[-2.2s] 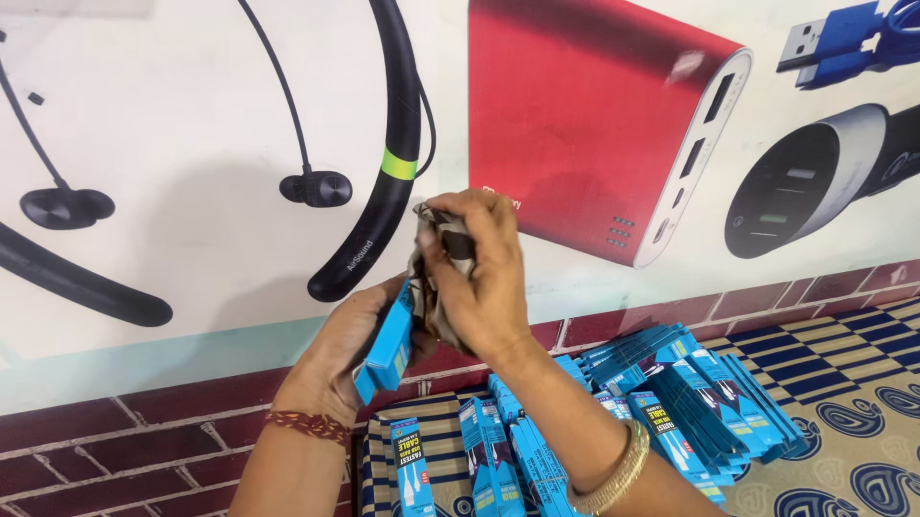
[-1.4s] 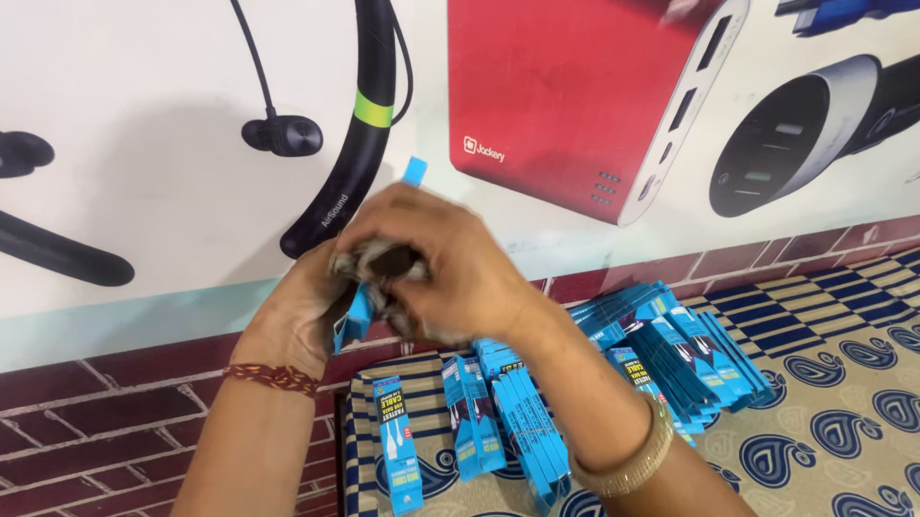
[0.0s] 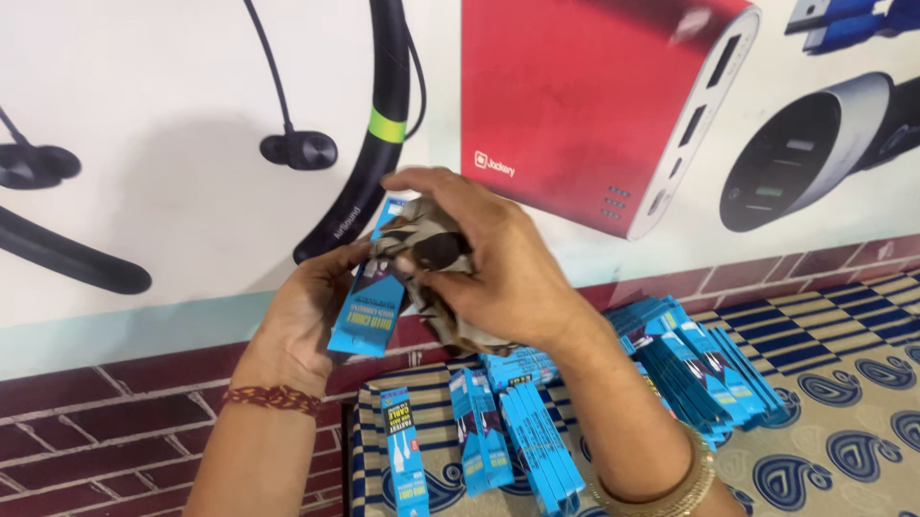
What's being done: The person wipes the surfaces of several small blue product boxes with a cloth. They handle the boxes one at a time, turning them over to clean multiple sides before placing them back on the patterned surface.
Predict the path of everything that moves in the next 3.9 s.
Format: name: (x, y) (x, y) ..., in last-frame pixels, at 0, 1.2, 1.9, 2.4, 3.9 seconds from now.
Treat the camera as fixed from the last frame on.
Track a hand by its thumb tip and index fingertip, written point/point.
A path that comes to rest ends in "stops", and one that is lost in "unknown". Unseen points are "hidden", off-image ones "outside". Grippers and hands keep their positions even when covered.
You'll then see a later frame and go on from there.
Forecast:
brown and beige patterned cloth: (436, 269) (447, 265) (468, 259) (432, 278) (448, 268)
blue data cable box: (375, 279) (375, 307) (374, 314) (365, 308) (366, 314)
left hand: (363, 245)/(387, 247) (379, 255)/(408, 250) (380, 261)/(416, 254) (368, 257)/(392, 260) (384, 254)/(415, 237)
right hand: (406, 272)/(395, 198) (424, 240)/(428, 208) (442, 230)/(451, 207) (394, 253)/(404, 228) (416, 233)/(431, 215)

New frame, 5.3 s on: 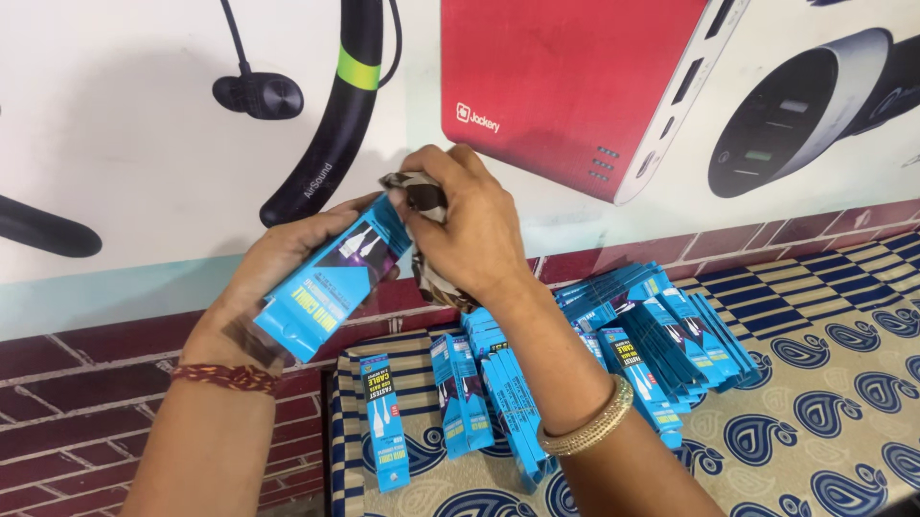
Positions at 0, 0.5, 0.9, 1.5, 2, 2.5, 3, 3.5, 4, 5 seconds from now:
brown and beige patterned cloth: (425, 227) (375, 250) (345, 283) (356, 280) (418, 253) (420, 227) (333, 293) (354, 281) (421, 211) (327, 294)
blue data cable box: (341, 276) (336, 276) (355, 262) (338, 243) (340, 268) (341, 272) (357, 255) (356, 266) (355, 270) (347, 259)
left hand: (345, 224)/(374, 215) (338, 212)/(358, 226) (319, 227)/(356, 223) (330, 204)/(360, 182) (352, 212)/(389, 195) (342, 216)/(381, 208) (336, 210)/(374, 208) (346, 203)/(378, 217) (359, 220)/(387, 213) (327, 222)/(355, 233)
right hand: (394, 192)/(404, 168) (352, 254)/(347, 211) (317, 289)/(310, 240) (321, 277)/(329, 243) (378, 226)/(386, 203) (382, 194)/(395, 175) (339, 308)/(311, 268) (352, 297)/(328, 261) (394, 196)/(398, 171) (326, 310)/(293, 274)

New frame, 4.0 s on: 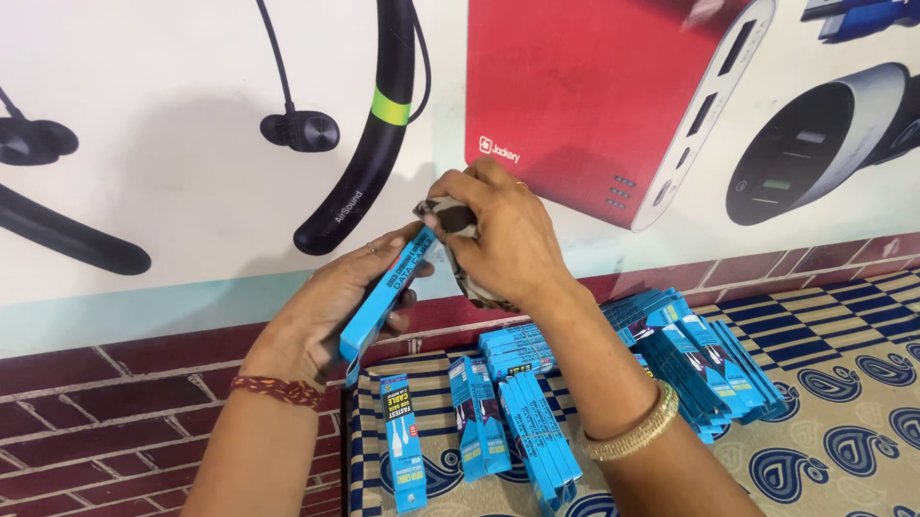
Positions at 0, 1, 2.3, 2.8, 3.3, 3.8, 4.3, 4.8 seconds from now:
brown and beige patterned cloth: (456, 237) (368, 314) (480, 246) (486, 241) (479, 259) (450, 246) (410, 264) (394, 320)
blue data cable box: (390, 292) (381, 280) (379, 302) (398, 297) (377, 297) (374, 305) (367, 271) (356, 269)
left hand: (396, 243)/(421, 237) (365, 245)/(390, 255) (394, 248)/(429, 245) (414, 252)/(403, 238) (435, 278)/(411, 232) (391, 232)/(401, 235) (364, 218)/(391, 229) (349, 232)/(374, 217)
right hand: (430, 223)/(435, 200) (366, 330)/(339, 296) (444, 202)/(440, 185) (449, 191)/(446, 176) (434, 212)/(436, 200) (412, 221)/(418, 196) (383, 268)/(364, 221) (368, 346)/(354, 310)

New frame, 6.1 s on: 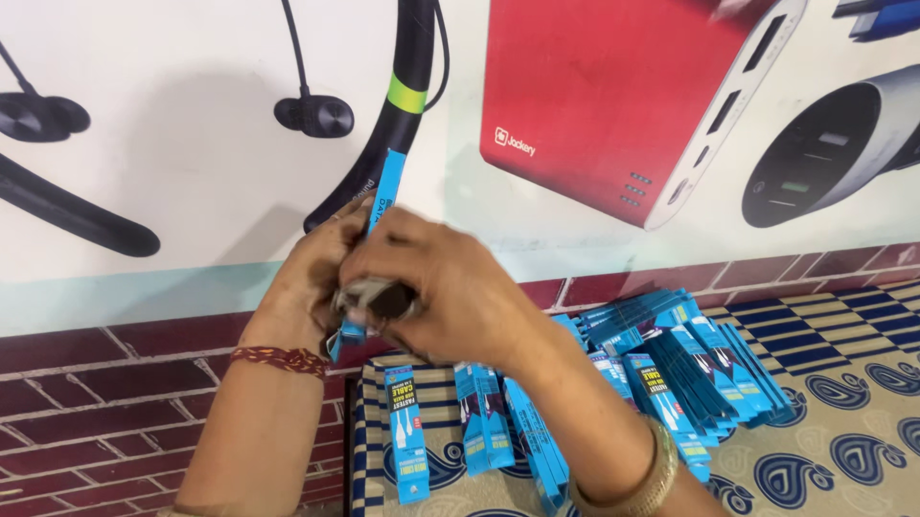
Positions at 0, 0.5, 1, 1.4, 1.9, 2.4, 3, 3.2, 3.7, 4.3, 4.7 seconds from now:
brown and beige patterned cloth: (381, 303) (450, 214) (410, 242) (383, 292) (453, 210) (396, 288) (408, 240) (392, 275) (425, 281) (415, 327) (394, 305)
blue data cable box: (371, 247) (384, 286) (377, 275) (367, 254) (384, 285) (360, 263) (377, 273) (374, 285) (376, 256) (358, 263) (355, 265)
left hand: (378, 213)/(397, 189) (398, 227)/(418, 217) (382, 224)/(402, 215) (363, 215)/(384, 202) (392, 221)/(408, 236) (338, 206)/(356, 218) (363, 199)/(390, 201) (363, 198)/(389, 217) (358, 186)/(388, 206) (326, 170)/(362, 190) (330, 177)/(368, 204)
right hand: (361, 322)/(351, 282) (413, 193)/(425, 159) (389, 243)/(389, 201) (382, 297)/(361, 258) (420, 181)/(431, 153) (369, 293)/(366, 258) (388, 235)/(390, 199) (390, 281)/(374, 249) (386, 257)/(386, 226) (372, 330)/(362, 295) (348, 301)/(351, 263)

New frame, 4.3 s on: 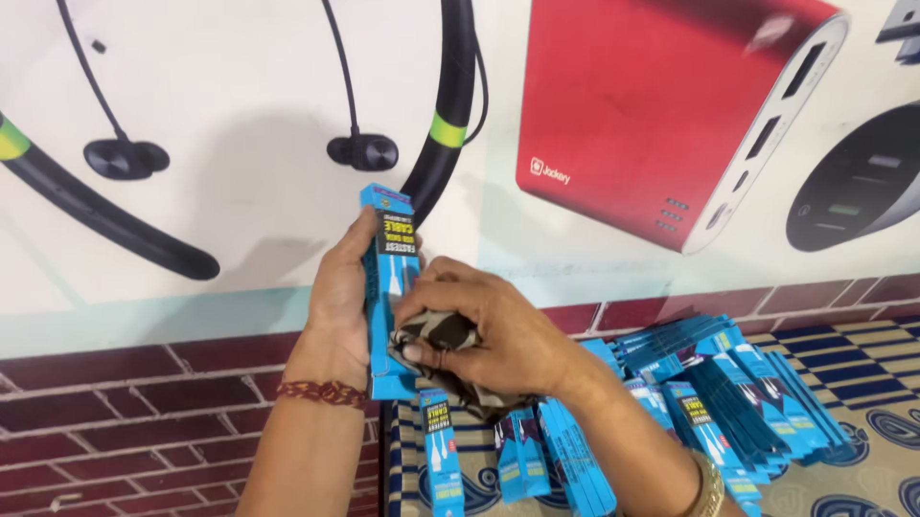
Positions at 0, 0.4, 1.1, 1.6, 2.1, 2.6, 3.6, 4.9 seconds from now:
brown and beige patterned cloth: (446, 356) (426, 334) (428, 322) (425, 338) (441, 342) (495, 348) (500, 384) (501, 384)
blue data cable box: (391, 292) (388, 293) (385, 304) (370, 305) (374, 305) (416, 357) (444, 424) (446, 426)
left hand: (364, 204)/(396, 222) (366, 210)/(401, 234) (373, 218)/(398, 241) (329, 245)/(363, 253) (331, 248)/(367, 255) (401, 308)/(408, 305) (429, 397)/(415, 387) (457, 421)/(418, 376)
right hand: (405, 358)/(396, 324) (383, 330)/(387, 294) (387, 309)/(397, 280) (385, 365)/(389, 301) (411, 373)/(415, 315) (464, 353)/(472, 315) (473, 383)/(480, 356) (472, 384)/(479, 354)

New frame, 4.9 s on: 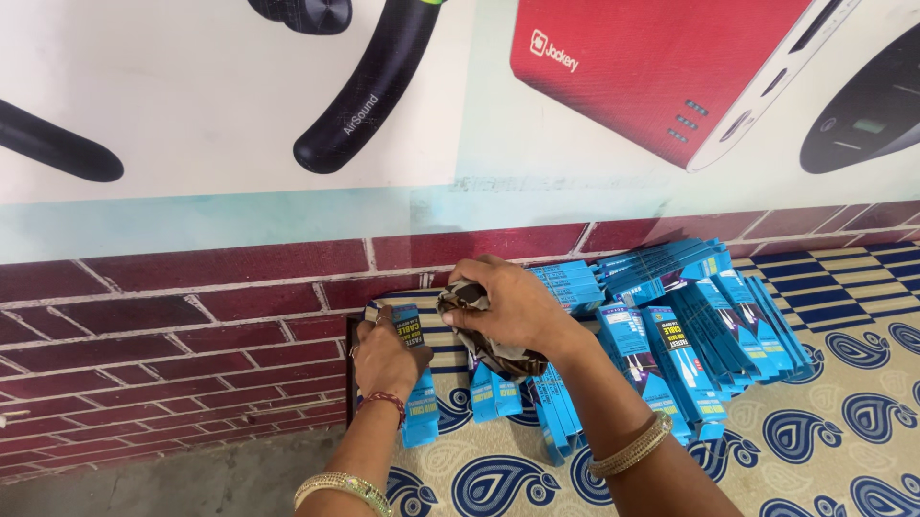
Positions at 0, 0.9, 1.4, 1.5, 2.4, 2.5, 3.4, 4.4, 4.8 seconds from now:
brown and beige patterned cloth: (482, 323) (513, 329) (540, 336) (539, 332) (489, 252) (457, 273) (514, 228) (512, 228) (530, 228)
blue data cable box: (415, 369) (412, 390) stops
blue data cable box: (482, 373) (482, 373) (484, 343) (482, 332) (466, 268) (457, 256) (450, 275) (454, 265) (459, 278)
left hand: (429, 359)/(386, 308) (488, 345)/(463, 292) (505, 346)/(460, 292) (496, 332)/(459, 294) (463, 222)/(479, 237) (428, 229)/(455, 231) (453, 221)/(482, 244) (454, 214)/(485, 240) (456, 221)/(490, 245)
right hand: (447, 323)/(456, 288) (478, 321)/(489, 292) (507, 320)/(517, 295) (507, 316)/(518, 295) (471, 248)/(482, 218) (442, 276)/(449, 239) (494, 216)/(504, 172) (498, 215)/(511, 176) (510, 192)/(525, 167)

